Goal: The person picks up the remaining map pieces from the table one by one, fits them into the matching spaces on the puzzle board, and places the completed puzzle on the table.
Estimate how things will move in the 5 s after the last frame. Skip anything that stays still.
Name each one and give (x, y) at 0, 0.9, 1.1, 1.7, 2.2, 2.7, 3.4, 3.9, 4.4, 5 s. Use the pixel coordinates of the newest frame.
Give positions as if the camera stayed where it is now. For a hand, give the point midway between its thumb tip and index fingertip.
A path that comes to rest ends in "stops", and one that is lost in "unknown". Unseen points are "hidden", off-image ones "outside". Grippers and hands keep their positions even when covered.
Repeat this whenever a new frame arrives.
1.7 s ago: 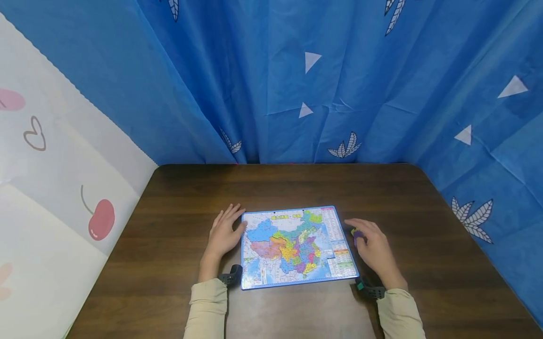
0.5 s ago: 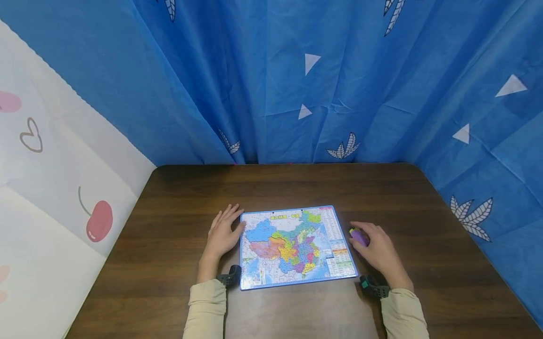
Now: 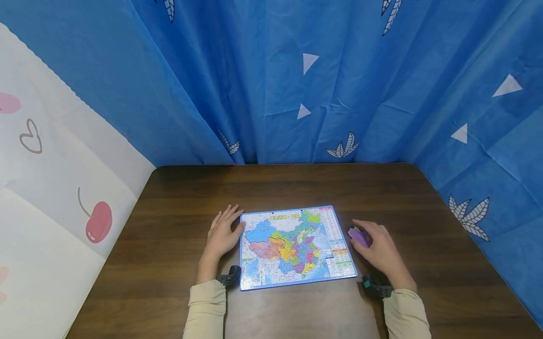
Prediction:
purple map piece: (359, 237) (359, 235) (355, 234) (348, 232) (341, 230) (328, 230) (308, 232) (296, 235) (287, 239) (276, 244)
right hand: (356, 234) (357, 235) (354, 234) (345, 232) (338, 230) (323, 231) (303, 235) (291, 239) (281, 242) (269, 248)

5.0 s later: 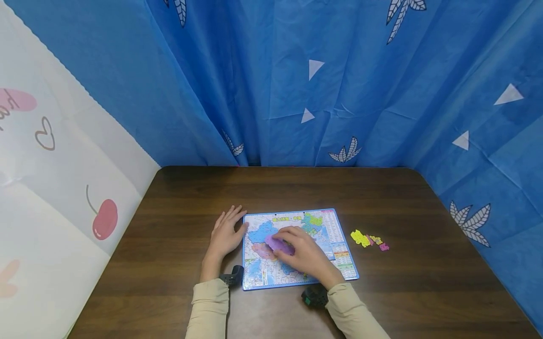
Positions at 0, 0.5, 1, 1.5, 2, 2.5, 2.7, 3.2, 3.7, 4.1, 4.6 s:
purple map piece: (278, 245) (270, 249) (267, 251) stops
right hand: (272, 249) (265, 253) (261, 255) (260, 256) (260, 256) (260, 255) (260, 254) (264, 252) (269, 251) (278, 249) (290, 248)

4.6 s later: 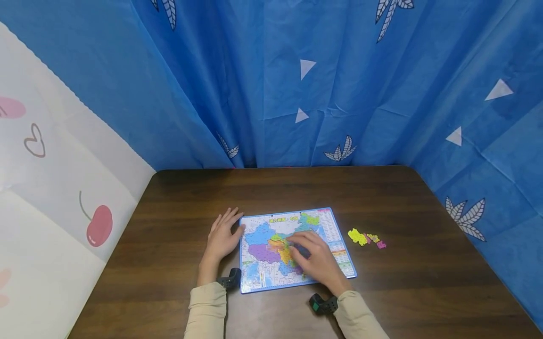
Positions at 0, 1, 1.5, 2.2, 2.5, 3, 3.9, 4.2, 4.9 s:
right hand: (287, 249) (317, 234) (334, 228) (347, 229) (350, 231) (353, 233) (352, 233) (350, 232) (343, 229)

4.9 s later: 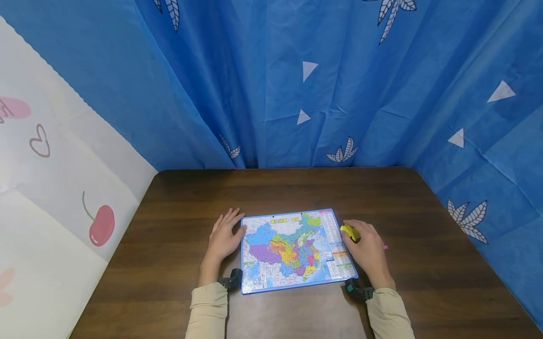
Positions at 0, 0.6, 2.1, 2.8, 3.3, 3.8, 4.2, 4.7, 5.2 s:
large yellow map piece: (350, 233) (342, 231) (320, 229) (305, 235) (295, 238) (289, 241) (283, 243) (278, 246) (277, 248)
right hand: (345, 230) (337, 228) (314, 229) (298, 234) (288, 237) (281, 242) (275, 244) (270, 248) (267, 250)

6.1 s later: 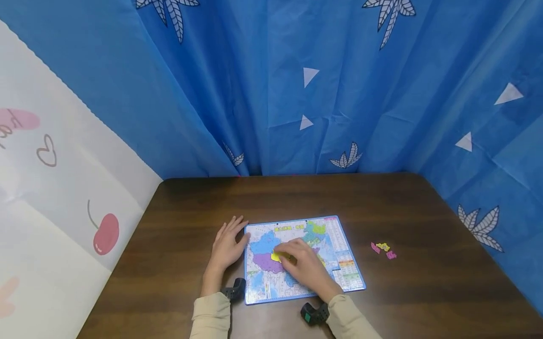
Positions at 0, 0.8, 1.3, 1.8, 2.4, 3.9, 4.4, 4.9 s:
right hand: (276, 258) (275, 257) (275, 256) (276, 255) (276, 256) (295, 249) (307, 245) (323, 241)

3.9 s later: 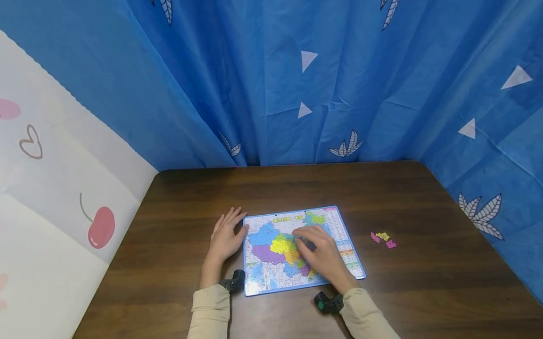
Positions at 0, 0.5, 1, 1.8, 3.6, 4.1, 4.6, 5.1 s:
right hand: (294, 241) (306, 237) (322, 233) (338, 231) (373, 227) (376, 229) (372, 228) (371, 233)

